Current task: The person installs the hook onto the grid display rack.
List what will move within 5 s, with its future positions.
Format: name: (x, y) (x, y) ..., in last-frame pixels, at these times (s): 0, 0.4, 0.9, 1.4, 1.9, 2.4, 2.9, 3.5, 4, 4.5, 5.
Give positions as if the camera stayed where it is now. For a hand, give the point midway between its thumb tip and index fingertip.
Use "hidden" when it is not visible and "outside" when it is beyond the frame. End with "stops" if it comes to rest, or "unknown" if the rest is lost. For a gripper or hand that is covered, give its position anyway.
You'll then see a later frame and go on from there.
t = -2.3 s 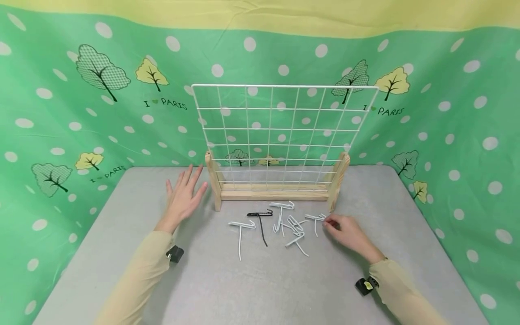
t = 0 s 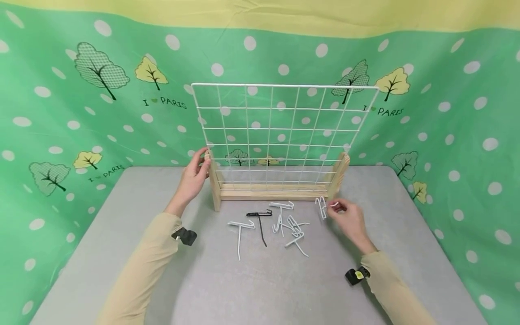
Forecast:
white wire hook: (323, 209) (335, 203) (342, 193) (343, 181) (343, 169) (344, 158) (351, 145) (350, 136) (347, 141) stops
right hand: (328, 209) (341, 204) (348, 192) (349, 179) (349, 167) (351, 154) (359, 141) (357, 130) (350, 141) (346, 147) (346, 155)

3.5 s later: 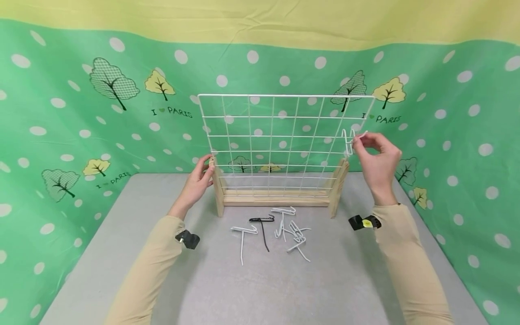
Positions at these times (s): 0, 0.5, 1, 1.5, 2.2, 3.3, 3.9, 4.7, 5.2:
right hand: (355, 136) (349, 146) (344, 153) (345, 160) (335, 183) (312, 206) (300, 228) (298, 229) (300, 225)

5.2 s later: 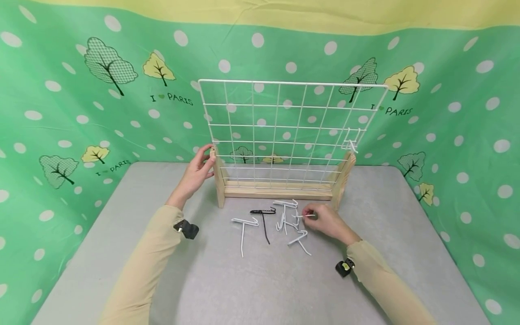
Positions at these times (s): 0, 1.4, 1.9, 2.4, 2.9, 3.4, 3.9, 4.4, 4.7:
white wire hook: (299, 216) (310, 201) (313, 193) (319, 185) (319, 180) (323, 172) (323, 165) stops
right hand: (302, 220) (312, 203) (317, 195) (322, 189) (325, 182) (329, 173) (329, 167) stops

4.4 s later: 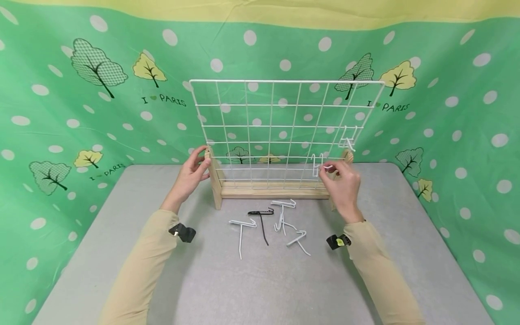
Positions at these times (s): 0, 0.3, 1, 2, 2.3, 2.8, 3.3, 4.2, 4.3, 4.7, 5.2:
right hand: (323, 166) (324, 163) (318, 170) (314, 189) (308, 199) (304, 210) (305, 222) (305, 249) (304, 249) (300, 249) (304, 238)

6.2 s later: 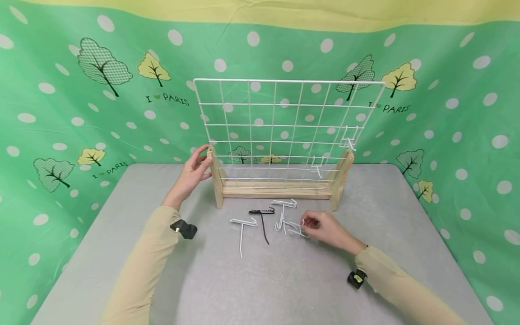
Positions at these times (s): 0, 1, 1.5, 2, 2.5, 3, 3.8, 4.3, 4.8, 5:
white wire hook: (298, 229) (300, 215) (300, 206) (297, 203) (295, 201) (292, 199) (281, 199) (274, 193) (268, 186) (266, 184)
right hand: (300, 230) (302, 214) (303, 205) (301, 201) (298, 200) (294, 198) (283, 197) (277, 192) (272, 185) (270, 183)

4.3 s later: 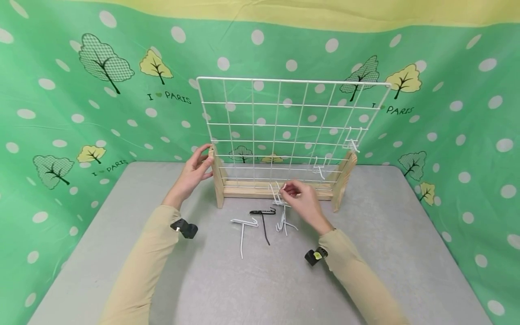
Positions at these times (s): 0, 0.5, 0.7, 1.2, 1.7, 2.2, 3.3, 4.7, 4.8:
white wire hook: (276, 193) (271, 187) (268, 184) (261, 179) (251, 172) (246, 165) stops
right hand: (279, 192) (274, 186) (272, 183) (266, 179) (253, 170) (248, 162) (241, 164) (240, 173) (241, 175)

